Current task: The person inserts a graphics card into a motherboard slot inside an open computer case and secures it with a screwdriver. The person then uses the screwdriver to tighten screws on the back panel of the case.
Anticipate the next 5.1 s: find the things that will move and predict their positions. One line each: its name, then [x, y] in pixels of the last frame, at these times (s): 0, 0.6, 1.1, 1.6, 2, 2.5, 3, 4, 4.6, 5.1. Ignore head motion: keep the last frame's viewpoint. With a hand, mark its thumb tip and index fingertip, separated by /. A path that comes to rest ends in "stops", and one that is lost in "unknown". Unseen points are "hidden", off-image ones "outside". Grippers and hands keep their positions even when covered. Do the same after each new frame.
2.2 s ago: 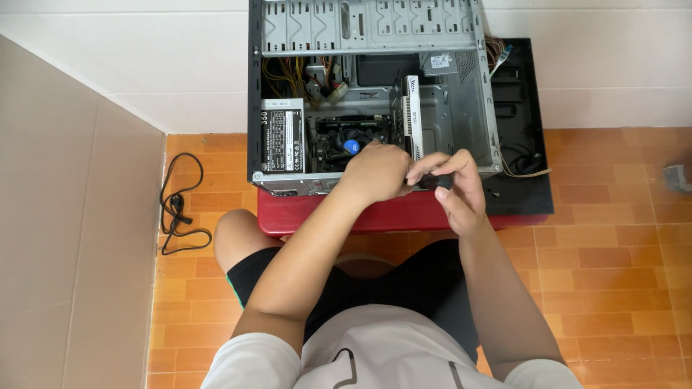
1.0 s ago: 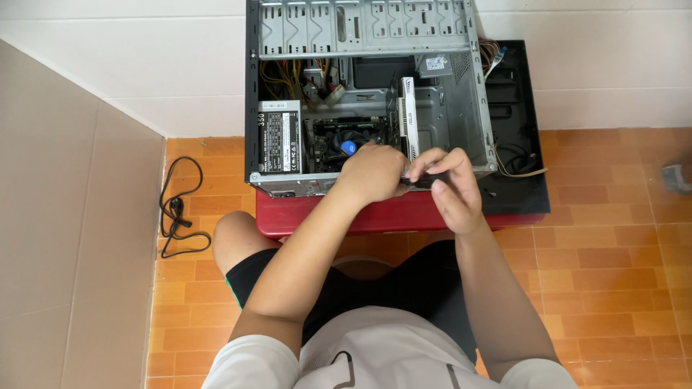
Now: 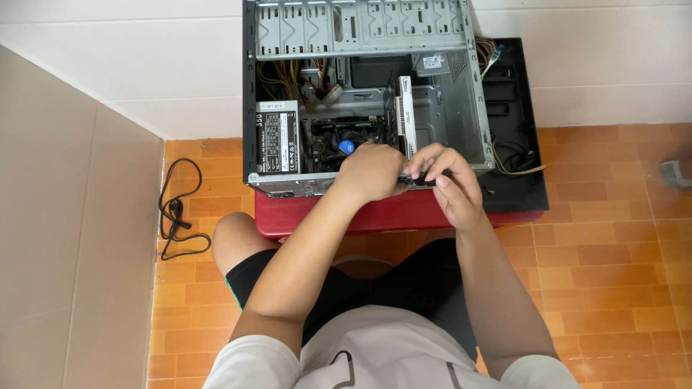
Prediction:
right hand: [438, 176]/[429, 182] [427, 177]/[439, 177] [459, 163]/[433, 182] [436, 175]/[430, 174] [425, 181]/[428, 177] [429, 183]/[416, 199] [427, 147]/[428, 193] [454, 147]/[431, 190] [472, 149]/[441, 185] [457, 169]/[433, 176]

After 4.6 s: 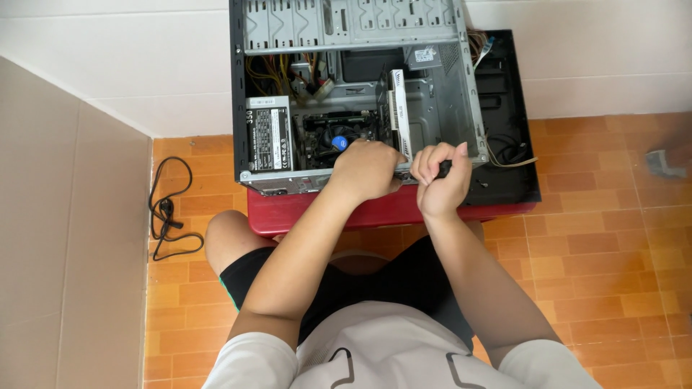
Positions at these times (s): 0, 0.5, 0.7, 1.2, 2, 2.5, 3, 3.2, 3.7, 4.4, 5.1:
black-handled screwdriver: [431, 171] [424, 173] [416, 175] [413, 176] [417, 175] [417, 177] [417, 177] [417, 177] [409, 178] hidden hidden
left hand: [397, 186]/[393, 173] [397, 187]/[394, 173] [398, 186]/[392, 174] [398, 186]/[388, 178] [397, 185]/[385, 180] [396, 185]/[384, 182] [397, 185]/[384, 183] [396, 186]/[385, 181] [392, 180]/[380, 178] [397, 177]/[388, 177] [397, 178]/[385, 181]
right hand: [466, 141]/[435, 178] [451, 162]/[427, 169] [426, 166]/[416, 173] [407, 170]/[408, 194] [432, 143]/[420, 188] [439, 148]/[416, 189] [447, 152]/[414, 186] [447, 152]/[415, 186] [409, 157]/[399, 187] [398, 169]/[386, 176] [389, 178]/[385, 198]

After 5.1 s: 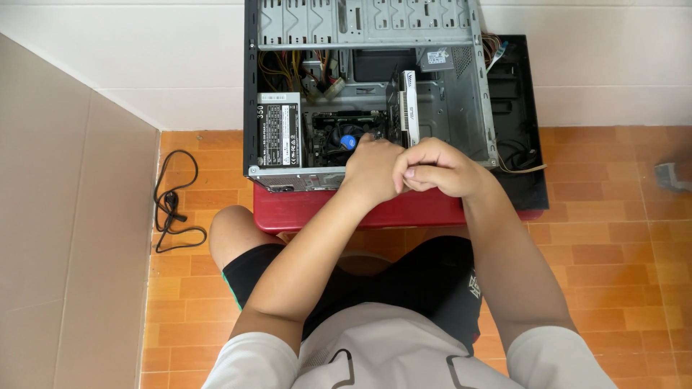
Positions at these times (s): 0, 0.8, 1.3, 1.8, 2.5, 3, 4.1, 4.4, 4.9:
right hand: [404, 174]/[398, 194] [416, 150]/[428, 193] [428, 147]/[426, 193] [440, 149]/[423, 192] [454, 152]/[422, 188] [445, 151]/[423, 187] [424, 181]/[419, 199] [425, 180]/[417, 198] [419, 181]/[402, 191]

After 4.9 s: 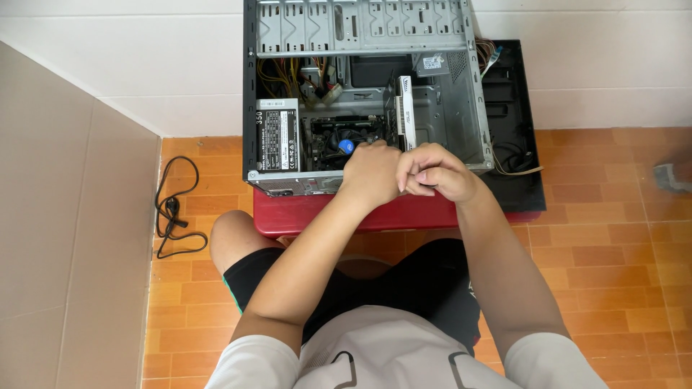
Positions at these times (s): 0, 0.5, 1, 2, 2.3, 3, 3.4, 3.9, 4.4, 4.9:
black-handled screwdriver: [423, 184] [422, 180] [426, 176] [425, 175] [424, 175] [422, 175] [419, 176] [443, 186] [541, 204] [520, 203]
left hand: [401, 182]/[391, 177] [402, 177]/[390, 178] [403, 176]/[391, 179] [404, 173]/[394, 174] [404, 172]/[395, 169] [398, 170]/[393, 167] [399, 176]/[391, 172] [407, 190]/[404, 172] [406, 195]/[405, 180] [407, 198]/[406, 181]
right hand: [416, 182]/[399, 192] [414, 174]/[416, 197] [427, 144]/[424, 191] [444, 144]/[421, 188] [448, 145]/[418, 187] [452, 149]/[412, 184] [444, 147]/[412, 185] [446, 172]/[442, 197] [553, 175]/[546, 180] [500, 195]/[503, 190]

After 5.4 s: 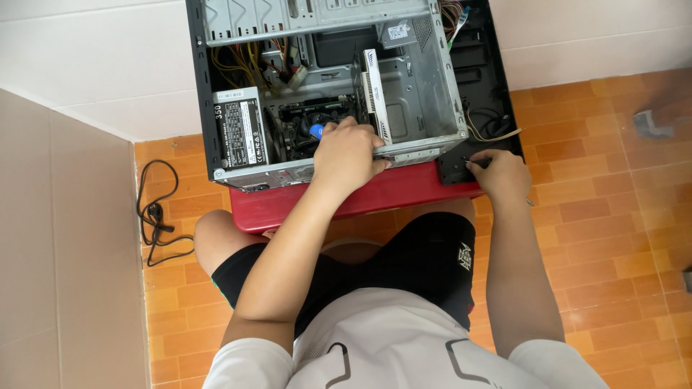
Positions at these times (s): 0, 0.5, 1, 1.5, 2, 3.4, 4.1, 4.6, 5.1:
black-handled screwdriver: [500, 175] [484, 172] [416, 211] [386, 222] [383, 201] [373, 202] [334, 205] [320, 215] [313, 213]
small silver screw: [466, 160] [458, 157] [391, 190] [356, 207] [334, 206] [336, 206] [295, 191] [292, 188] [289, 176]
left hand: [382, 167]/[380, 156] [390, 169]/[393, 136] [390, 196]/[393, 183] [364, 214]/[361, 207] [333, 211]/[336, 206] [348, 214]/[342, 205] [304, 196]/[298, 185] [302, 188]/[296, 183] [307, 189]/[300, 179]
right hand: [473, 167]/[474, 161] [461, 163]/[461, 157] [395, 199]/[387, 197] [365, 209]/[360, 212] [424, 170]/[398, 182] [418, 171]/[398, 190] [356, 199]/[344, 220] [331, 215]/[322, 232] [320, 213]/[312, 230]

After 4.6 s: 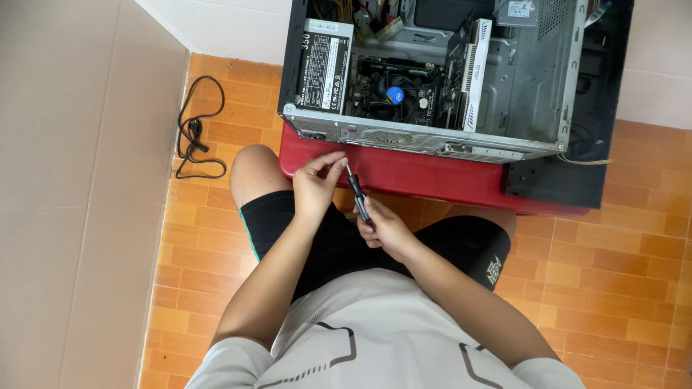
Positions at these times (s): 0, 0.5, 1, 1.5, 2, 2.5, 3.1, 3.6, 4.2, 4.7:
black-handled screwdriver: [357, 192] [351, 189] [346, 189] [346, 188] [346, 188] [344, 181] [341, 180] stops
small silver screw: [346, 161] [346, 146] stops
left hand: [349, 160]/[345, 153] [354, 163]/[349, 150] [360, 164]/[346, 153] [358, 166]/[346, 153] [357, 167]/[346, 153] [342, 196]/[332, 207] [344, 204]/[343, 208] [340, 202]/[349, 212] [340, 201]/[346, 208] [340, 201]/[345, 205]
right hand: [368, 196]/[353, 209] [358, 190]/[344, 204] [348, 191]/[334, 200] [348, 196]/[334, 200] [348, 194]/[334, 199] [349, 188]/[332, 199] [342, 188]/[331, 199] [338, 184]/[324, 196] [340, 185]/[332, 201] [341, 188]/[328, 194]

